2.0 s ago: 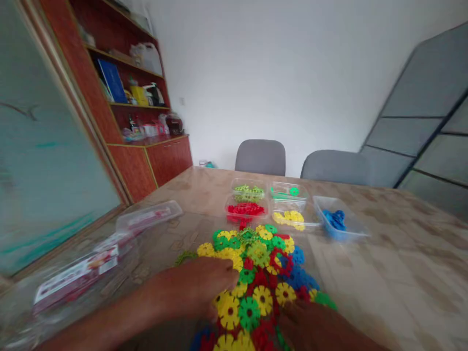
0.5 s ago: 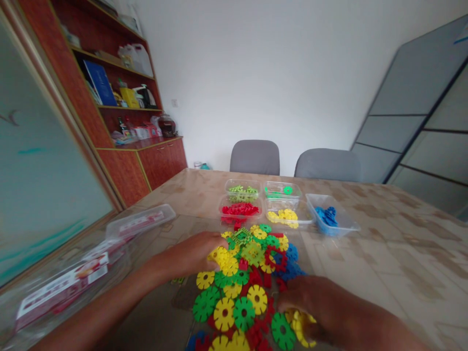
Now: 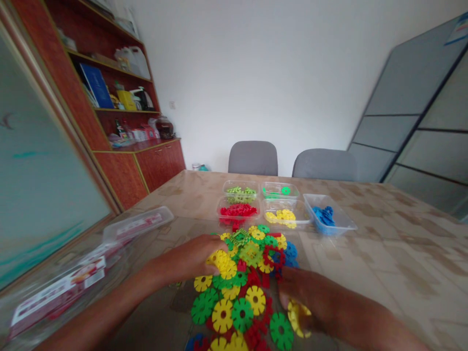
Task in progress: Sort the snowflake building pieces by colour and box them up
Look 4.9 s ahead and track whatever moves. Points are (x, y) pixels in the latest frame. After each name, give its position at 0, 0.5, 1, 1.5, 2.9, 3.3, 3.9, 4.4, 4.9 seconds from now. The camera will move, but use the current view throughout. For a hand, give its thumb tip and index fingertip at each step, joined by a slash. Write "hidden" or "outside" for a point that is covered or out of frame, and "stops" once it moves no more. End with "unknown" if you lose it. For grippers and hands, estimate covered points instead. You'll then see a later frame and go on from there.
bunch of yellow snowflake pieces: (298, 317) (296, 316) (294, 316) (299, 315) (286, 214) stops
lime green lattice piece: (251, 254) (251, 254) (251, 254) (251, 254) (251, 254) (251, 254) (260, 286) (277, 313) (277, 313)
left hand: (216, 273)/(227, 253) (215, 274)/(227, 253) (215, 273)/(228, 253) (222, 272)/(236, 253) (213, 232)/(218, 229) (207, 239)/(211, 231) (236, 262)/(244, 253) (237, 257)/(242, 236) (191, 247)/(194, 236)

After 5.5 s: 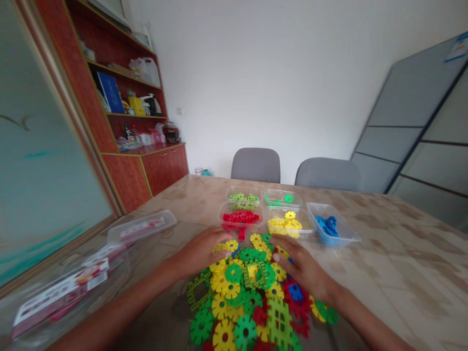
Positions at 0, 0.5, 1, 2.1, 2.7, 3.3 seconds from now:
lime green square frame piece: (254, 274) (254, 274) (254, 274) (254, 274) (248, 294) (253, 284)
left hand: (230, 252)/(235, 243) (245, 252)/(248, 248) (243, 249)/(247, 250) (232, 285)/(240, 262) (227, 289)/(236, 271) outside/(262, 337)
right hand: (274, 257)/(268, 242) (264, 257)/(256, 256) (265, 255)/(257, 257) (280, 278)/(271, 270) (287, 280)/(291, 285) (335, 326)/(319, 303)

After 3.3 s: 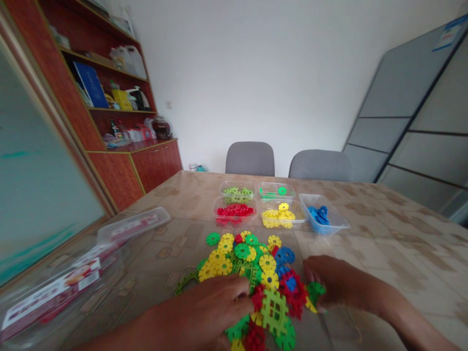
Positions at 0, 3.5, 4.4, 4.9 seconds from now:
green snowflake pieces: (315, 292) (263, 315) (264, 318) (282, 258)
left hand: outside/(256, 322) (223, 338)/(244, 308) (250, 329)/(258, 296) (239, 279)/(244, 270)
right hand: (325, 307)/(310, 287) (262, 321)/(265, 309) (264, 324)/(255, 313) (278, 252)/(278, 253)

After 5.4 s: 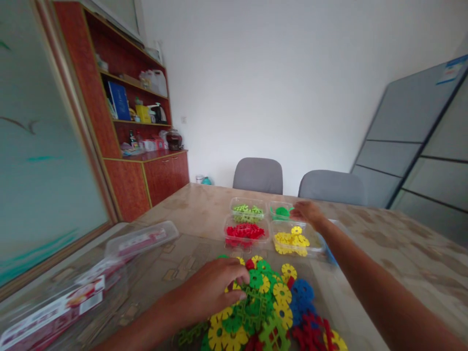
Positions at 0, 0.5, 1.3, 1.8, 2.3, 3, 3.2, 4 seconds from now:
green snowflake pieces: (293, 244) (287, 213) stops
lime green square frame piece: (192, 334) (192, 334) (192, 334) (192, 334) (192, 334) (197, 320) (193, 317) (193, 311)
lime green lattice piece: (274, 336) (274, 336) (274, 336) (277, 350) (285, 328) (265, 319) (271, 319) (271, 286)
lime green square frame piece: (256, 307) (256, 307) (255, 308) (238, 279) hidden hidden hidden hidden
left hand: (242, 296)/(245, 289) (244, 288)/(255, 273) (251, 340)/(268, 292) (237, 294)/(251, 262) unknown

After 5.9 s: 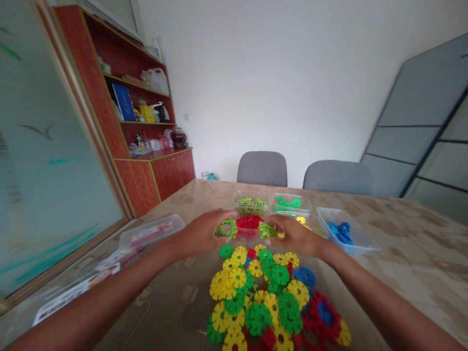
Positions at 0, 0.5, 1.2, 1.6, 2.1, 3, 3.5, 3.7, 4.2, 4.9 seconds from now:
lime green square frame piece: (226, 229) (245, 198) stops
lime green lattice piece: (268, 230) (259, 199) (260, 199) (255, 200) (252, 199) (250, 200) (255, 202) stops
left hand: (228, 237)/(239, 214) (247, 194)/(247, 189) (229, 240)/(239, 234) (221, 238)/(230, 234) (224, 242)/(234, 240) (227, 246)/(238, 247) (227, 249)/(239, 251) (226, 248)/(238, 251) (228, 247)/(237, 248) (230, 288)/(240, 278)
right hand: (266, 241)/(265, 231) (260, 196)/(259, 191) (274, 208)/(268, 203) (255, 201)/(255, 196) (250, 200)/(248, 195) (246, 198)/(245, 194) (243, 197)/(242, 193) (241, 200)/(240, 197) (307, 242)/(297, 238) (299, 335)/(278, 310)

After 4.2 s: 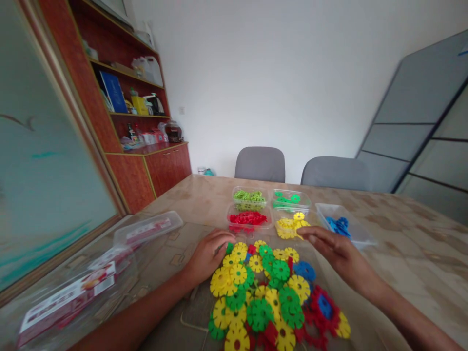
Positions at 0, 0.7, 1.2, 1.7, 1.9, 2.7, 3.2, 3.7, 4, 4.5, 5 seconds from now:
red building piece: hidden outside outside outside (296, 348) (286, 322) (261, 211) (252, 221) stops
red building piece: hidden outside outside outside outside outside (243, 219) (240, 221) stops
left hand: (228, 243)/(237, 245) (231, 285)/(241, 274) outside outside outside outside (251, 211)/(250, 216) (232, 262)/(242, 256) (246, 282)/(253, 275) (244, 287)/(251, 277) outside/(267, 297)
right hand: (308, 238)/(298, 234) (301, 331)/(281, 306) outside outside outside (281, 331)/(278, 324) (255, 211)/(258, 212) (308, 262)/(300, 258) (301, 286)/(292, 287) (285, 298)/(273, 283) (291, 346)/(278, 310)

